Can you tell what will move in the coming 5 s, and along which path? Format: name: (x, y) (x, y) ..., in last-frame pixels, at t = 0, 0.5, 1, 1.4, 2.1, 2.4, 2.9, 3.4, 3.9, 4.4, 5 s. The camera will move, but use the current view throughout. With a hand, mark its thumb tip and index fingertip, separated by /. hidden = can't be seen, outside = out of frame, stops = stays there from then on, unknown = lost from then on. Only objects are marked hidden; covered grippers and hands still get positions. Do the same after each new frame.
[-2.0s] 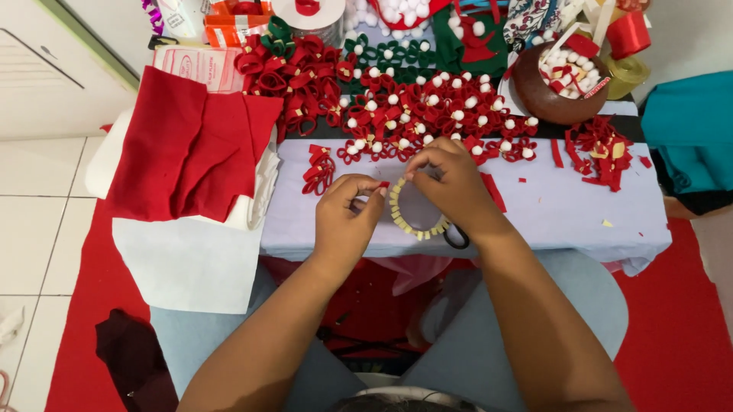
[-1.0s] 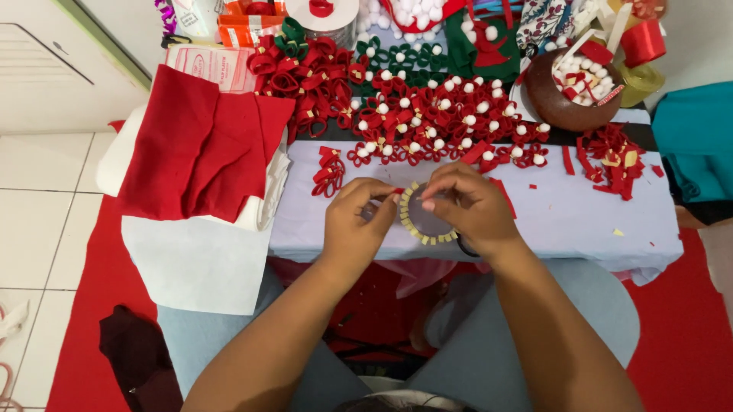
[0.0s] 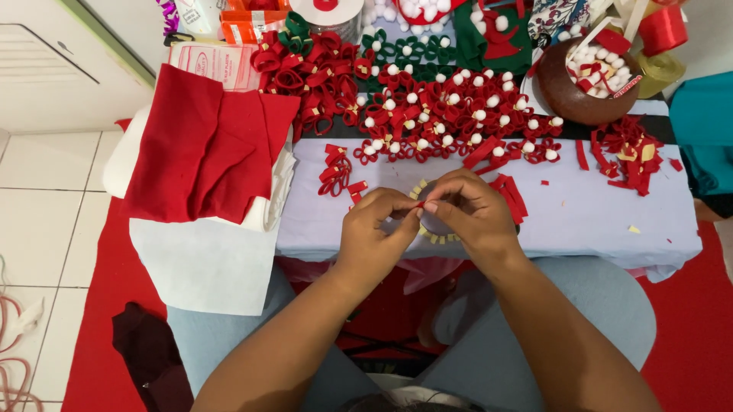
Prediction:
left hand: (418, 211)/(419, 205) (420, 211)/(423, 206) (420, 211)/(423, 204) (417, 211)/(423, 204) (412, 211)/(421, 204) (416, 208)/(420, 200) (409, 202)/(415, 194) (410, 202)/(413, 194) (412, 202)/(415, 193) (405, 197)/(411, 192) (418, 206)/(425, 198)

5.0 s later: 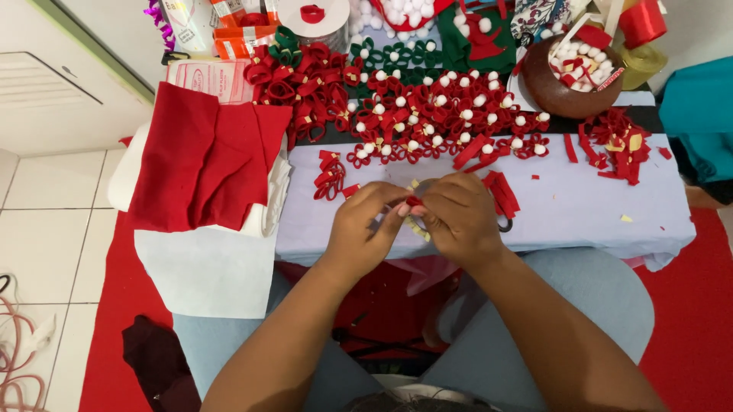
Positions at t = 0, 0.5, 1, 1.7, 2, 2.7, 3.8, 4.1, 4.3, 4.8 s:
red felt strip: (413, 201) (412, 202) (316, 169) hidden hidden hidden hidden hidden hidden hidden
red felt strip: hidden hidden (504, 192) (503, 197) (515, 197) (532, 174) (425, 208) (413, 203) (411, 199) (409, 198)
left hand: (408, 204)/(415, 196) (402, 197)/(406, 202) (328, 160)/(328, 158) (345, 182)/(366, 178) (390, 204)/(409, 206) (385, 200)/(403, 198) (421, 215)/(421, 192) (407, 202)/(401, 177) (406, 200)/(400, 177) (407, 199)/(396, 174)
right hand: (413, 206)/(421, 211) (408, 230)/(421, 207) (497, 179)/(515, 191) (488, 192)/(503, 196) (507, 184)/(510, 189) (532, 153)/(531, 151) (426, 211)/(430, 203) (416, 207)/(419, 207) (417, 205)/(416, 207) (420, 206)/(412, 207)

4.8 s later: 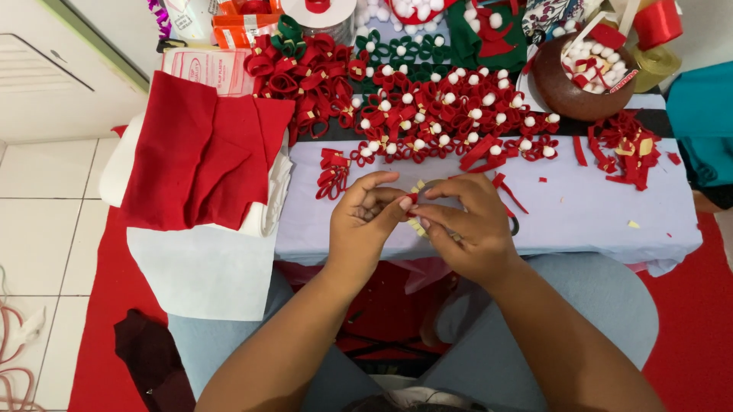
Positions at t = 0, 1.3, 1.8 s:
left hand: (409, 200)/(398, 175) (409, 202)/(412, 195) (417, 216)/(422, 194)
right hand: (423, 209)/(415, 210) (408, 210)/(417, 207) (431, 203)/(431, 196)

